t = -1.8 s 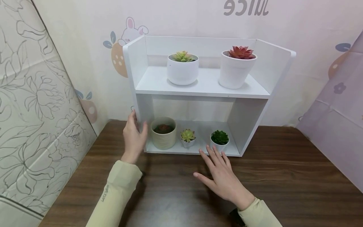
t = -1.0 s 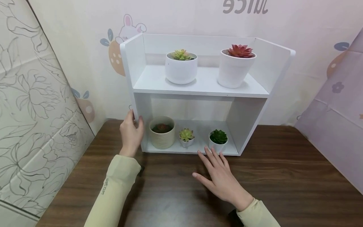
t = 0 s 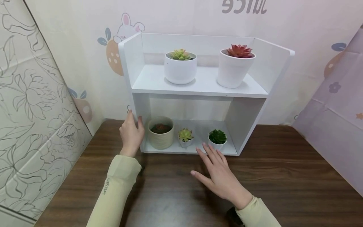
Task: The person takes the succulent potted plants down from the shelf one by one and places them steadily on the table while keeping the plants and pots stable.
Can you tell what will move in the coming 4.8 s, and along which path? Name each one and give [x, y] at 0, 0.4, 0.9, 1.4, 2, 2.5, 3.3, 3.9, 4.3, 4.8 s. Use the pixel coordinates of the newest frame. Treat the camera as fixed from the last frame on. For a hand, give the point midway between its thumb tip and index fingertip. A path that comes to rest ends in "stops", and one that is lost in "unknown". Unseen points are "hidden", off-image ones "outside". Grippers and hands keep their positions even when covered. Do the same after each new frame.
right hand: [200, 162] [201, 157] [203, 152] [204, 145] unknown

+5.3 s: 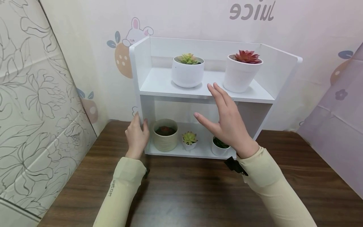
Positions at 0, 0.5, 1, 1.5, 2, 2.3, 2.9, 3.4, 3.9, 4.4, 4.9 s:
right hand: [208, 101] [206, 97] [205, 92] [205, 87] [205, 83] [204, 82] [202, 78] [202, 76] [201, 73] [200, 71] [200, 70]

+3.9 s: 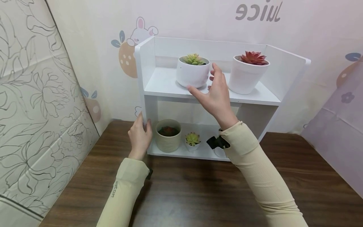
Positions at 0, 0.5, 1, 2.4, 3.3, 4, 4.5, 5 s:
right hand: [206, 74] [205, 72] [205, 70] [201, 66] [201, 67] [204, 68] [204, 70] [203, 73]

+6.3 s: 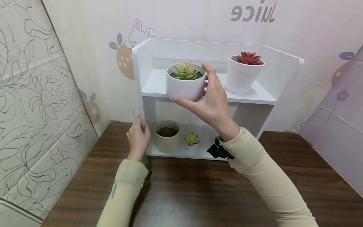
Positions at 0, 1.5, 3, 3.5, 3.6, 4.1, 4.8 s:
round white pot with yellow-green succulent: [185, 83] [182, 100] [182, 118] [181, 122] [181, 123] [182, 126] [182, 131]
right hand: [195, 79] [191, 99] [191, 117] [190, 122] [190, 123] [190, 126] [190, 131]

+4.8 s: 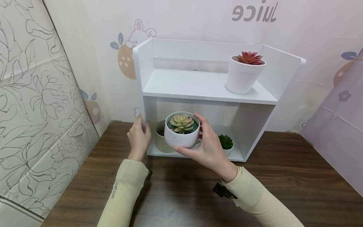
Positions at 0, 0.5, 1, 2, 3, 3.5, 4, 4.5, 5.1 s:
round white pot with yellow-green succulent: [182, 131] [182, 133] [181, 136] [180, 142] [178, 150] [178, 152] [177, 156] [176, 160] [175, 163]
right hand: [190, 131] [190, 133] [190, 136] [188, 142] [185, 149] [185, 151] [185, 155] [184, 159] [183, 162]

